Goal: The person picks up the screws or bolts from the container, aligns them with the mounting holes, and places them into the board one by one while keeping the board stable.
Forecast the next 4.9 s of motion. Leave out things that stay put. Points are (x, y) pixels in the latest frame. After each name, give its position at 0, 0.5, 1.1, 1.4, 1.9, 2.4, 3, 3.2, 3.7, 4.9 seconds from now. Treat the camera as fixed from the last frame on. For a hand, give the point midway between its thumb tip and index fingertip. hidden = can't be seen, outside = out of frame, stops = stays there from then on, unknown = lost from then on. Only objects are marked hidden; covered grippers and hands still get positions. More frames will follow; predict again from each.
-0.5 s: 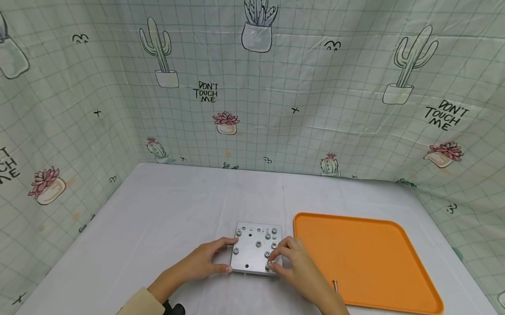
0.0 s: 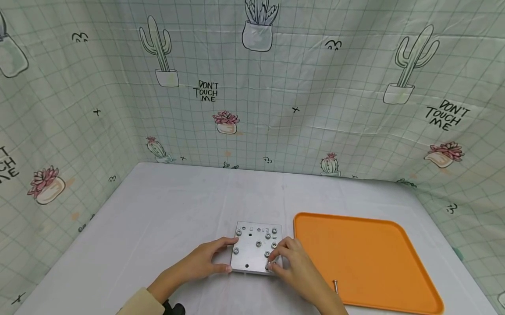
long silver screw: (335, 286) (335, 286) (335, 286) (335, 286) (335, 286) (335, 286) (336, 290) (336, 289) (337, 290) (294, 258)
right hand: (271, 263) (270, 266) (278, 262) (297, 255) (324, 256) (336, 273) (334, 280) (334, 280) (333, 279) (294, 258)

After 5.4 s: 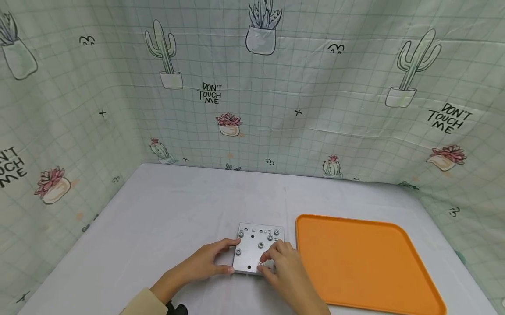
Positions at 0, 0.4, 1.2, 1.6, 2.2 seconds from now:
long silver screw: (261, 264) (250, 262) (250, 264) stops
right hand: (262, 264) (251, 262) stops

